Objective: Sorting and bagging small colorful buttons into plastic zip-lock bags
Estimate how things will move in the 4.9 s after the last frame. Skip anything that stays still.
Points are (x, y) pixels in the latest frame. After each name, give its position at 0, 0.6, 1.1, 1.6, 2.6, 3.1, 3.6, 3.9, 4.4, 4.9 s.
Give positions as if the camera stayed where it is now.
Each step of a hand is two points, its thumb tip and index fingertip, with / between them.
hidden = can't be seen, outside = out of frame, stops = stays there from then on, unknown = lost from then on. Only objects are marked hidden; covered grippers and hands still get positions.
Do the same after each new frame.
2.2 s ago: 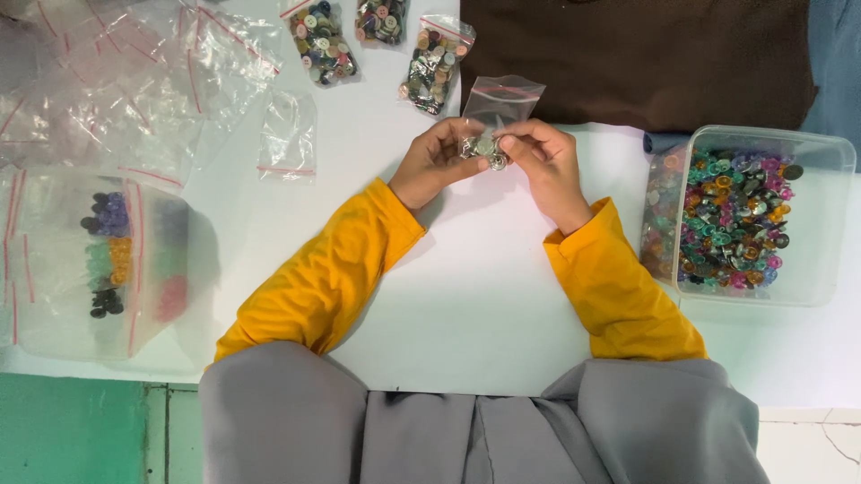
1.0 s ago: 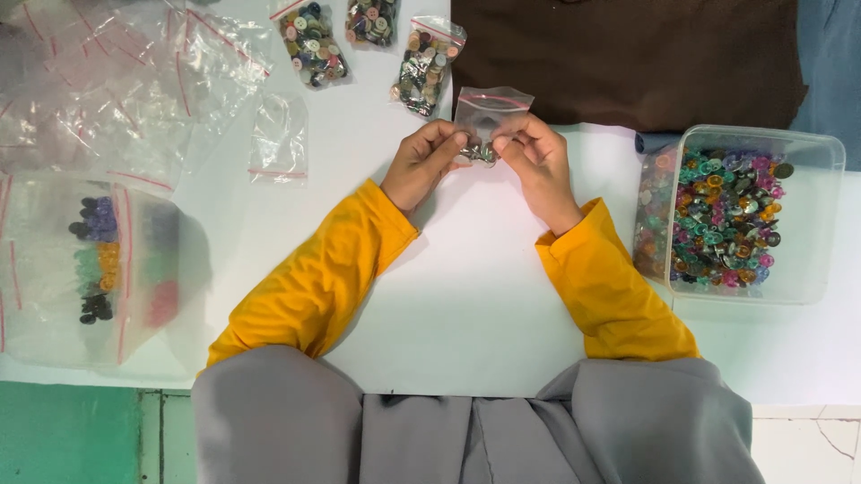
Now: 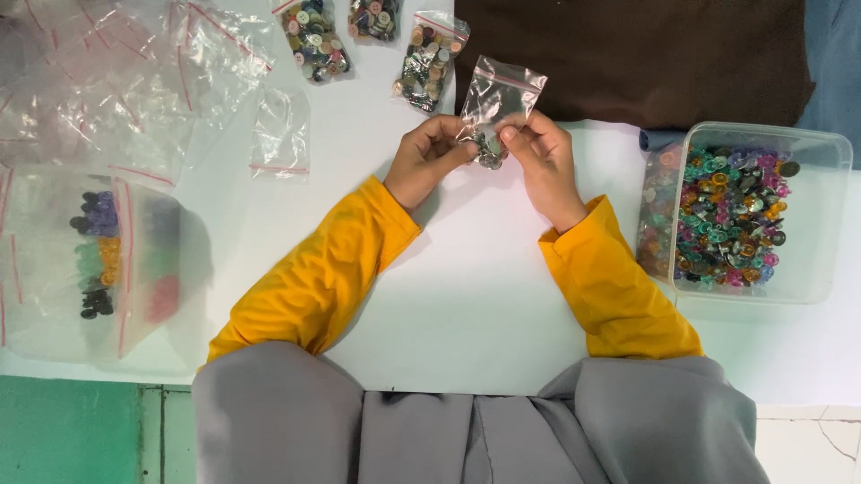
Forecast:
small zip bag of silver buttons: (495, 114) (492, 115) (494, 110) (491, 112) (492, 108) (487, 111) (490, 126) (484, 129) (479, 135) (480, 179)
left hand: (477, 148)/(473, 128) (478, 159)/(474, 147) (478, 158)/(476, 150) (480, 151)/(474, 162) (476, 149)/(471, 137) (466, 134)/(462, 123) (469, 140)/(467, 139) (469, 145)/(473, 133) (467, 136)/(464, 124) (482, 178)/(481, 162)
right hand: (503, 130)/(498, 127) (492, 142)/(490, 130) (493, 142)/(489, 131) (486, 153)/(487, 138) (499, 137)/(492, 125) (502, 134)/(491, 124) (495, 137)/(485, 134) (502, 134)/(490, 127) (486, 151)/(489, 137) (500, 138)/(493, 147)

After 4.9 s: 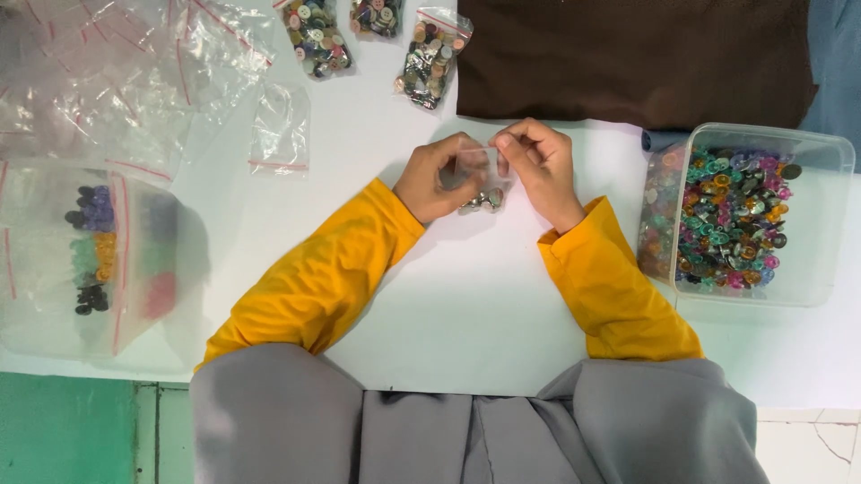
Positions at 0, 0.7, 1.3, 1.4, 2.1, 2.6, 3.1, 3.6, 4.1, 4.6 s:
small zip bag of silver buttons: (480, 179) (475, 164) (473, 168) (473, 167) (472, 175) (462, 179) (358, 219) (3, 291) (62, 258) (72, 236)
left hand: (483, 178)/(482, 162) (459, 127)/(450, 140) (464, 135)/(456, 141) (465, 134)/(459, 138) (474, 144)/(466, 148) (467, 152)/(461, 154) (334, 225)/(332, 218) outside (12, 256)/outside (45, 242)/(38, 257)
right hand: (501, 137)/(494, 146) (508, 127)/(509, 137) (496, 135)/(501, 142) (497, 134)/(502, 145) (487, 144)/(494, 156) (477, 149)/(483, 160) (357, 212)/(353, 206) outside (1, 200)/outside (6, 187)/outside

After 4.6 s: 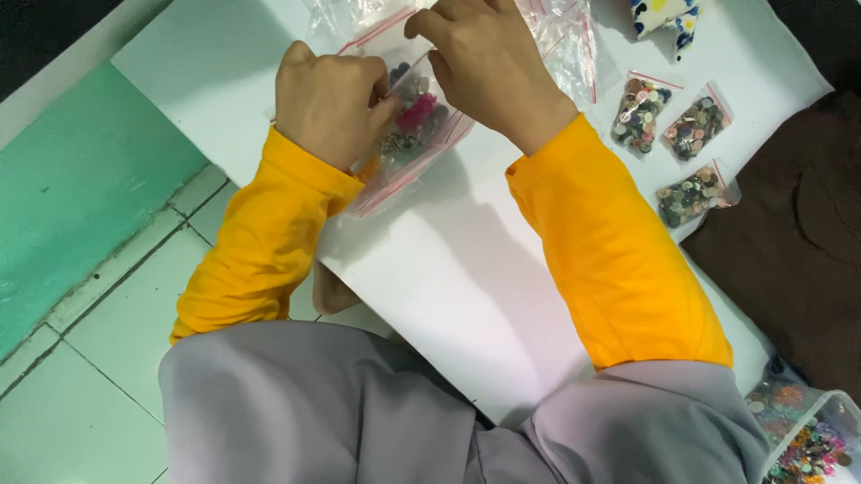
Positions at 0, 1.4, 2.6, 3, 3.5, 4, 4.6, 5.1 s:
small zip bag of silver buttons: (406, 108) (418, 119) (437, 99) (437, 99) hidden hidden hidden hidden
left hand: (390, 96)/(373, 101) (433, 92)/(405, 62) (634, 323)/(650, 293) (771, 482)/(821, 461) (735, 462)/(829, 433) (752, 423)/(822, 438) (834, 451)/(853, 448) (821, 461)/outside
right hand: (442, 51)/(417, 35) (477, 130)/(460, 89) (663, 322)/(670, 302) outside/(841, 478) outside (788, 471)/(842, 452) outside outside

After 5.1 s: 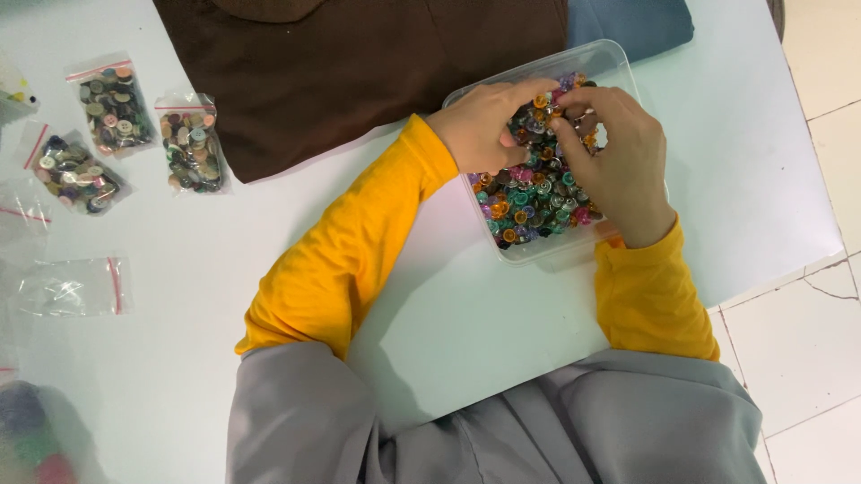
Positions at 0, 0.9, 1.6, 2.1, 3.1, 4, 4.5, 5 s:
left hand: (525, 156)/(558, 85) (517, 109)/(538, 101) (493, 131)/(514, 111) (513, 170)/(514, 139) (486, 158)/(525, 113) (535, 128)/(510, 119) (515, 133)/(528, 129) (499, 156)/(517, 140)
right hand: (558, 119)/(562, 103) (555, 125)/(548, 115) (566, 119)/(556, 90) (531, 173)/(533, 140) (575, 126)/(554, 123) (574, 128)/(563, 125) (554, 149)/(545, 141) (547, 148)/(537, 134)

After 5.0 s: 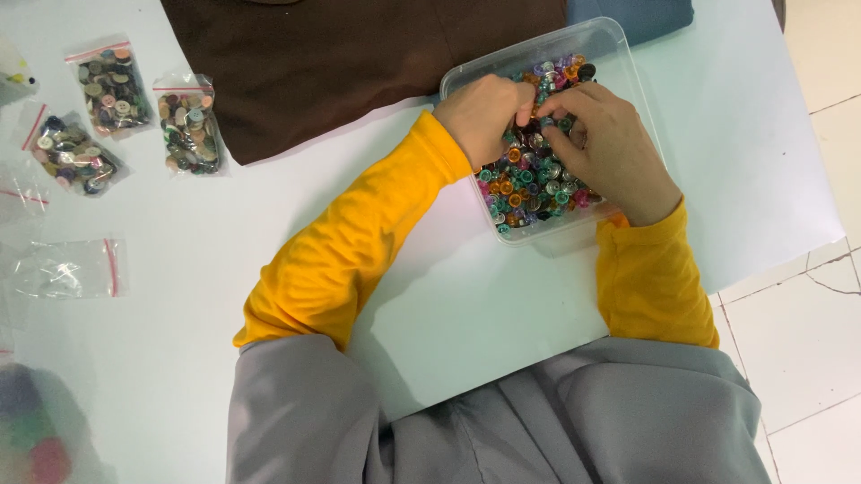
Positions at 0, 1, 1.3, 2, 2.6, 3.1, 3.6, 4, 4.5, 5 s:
translucent teal button: hidden (353, 218) (315, 217) (317, 214) (316, 214) (316, 214) (316, 214) (316, 214) (316, 214) hidden
translucent teal button: hidden hidden hidden hidden hidden hidden hidden (520, 151) (359, 199) (216, 242)
translucent teal button: hidden hidden hidden hidden hidden hidden hidden (555, 125) (507, 166) (381, 202)
left hand: (500, 141)/(518, 125) (356, 225)/(355, 210) (317, 224)/(313, 209) (318, 224)/(314, 210) (345, 240)/(349, 227) (525, 173)/(523, 152) (497, 155)/(511, 144) (507, 160)/(518, 145) (348, 191)/(334, 193) (225, 241)/(228, 235)
right hand: (548, 131)/(538, 116) (396, 295)/(385, 304) (352, 244)/(338, 239) (351, 208)/(338, 199) (377, 292)/(375, 301) (529, 195)/(519, 168) (531, 157)/(513, 145) (549, 136)/(538, 128) (510, 183)/(506, 179) (240, 267)/(240, 259)

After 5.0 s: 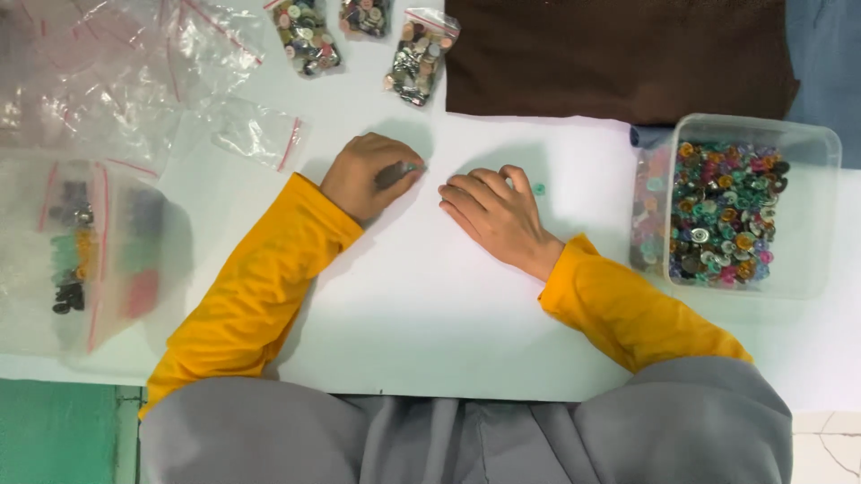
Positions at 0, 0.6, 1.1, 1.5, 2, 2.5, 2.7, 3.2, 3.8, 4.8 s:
translucent teal button: (540, 188) (540, 188) (545, 185) (550, 182) (555, 179) stops
translucent teal button: (409, 167) hidden hidden hidden (404, 176) (394, 167) stops
translucent teal button: (580, 199) (446, 182) stops
translucent teal button: hidden hidden hidden hidden hidden hidden hidden hidden (769, 194) (791, 190)
left hand: (418, 170)/(423, 166) (403, 187)/(411, 180) (401, 189)/(408, 177) (402, 186)/(407, 177) (398, 180)/(404, 172) (414, 190)/(424, 176) (492, 248)/(515, 234) (657, 217)/(715, 162) (671, 170)/(691, 168) (657, 212)/(656, 191)
right hand: (444, 198)/(444, 192) (438, 185)/(435, 165) (487, 183)/(485, 169) (490, 177)/(496, 157) (547, 181)/(548, 168) (555, 202)/(564, 177) (595, 253)/(571, 237) (706, 221)/(728, 199) (765, 202)/(763, 179) (787, 195)/(782, 180)

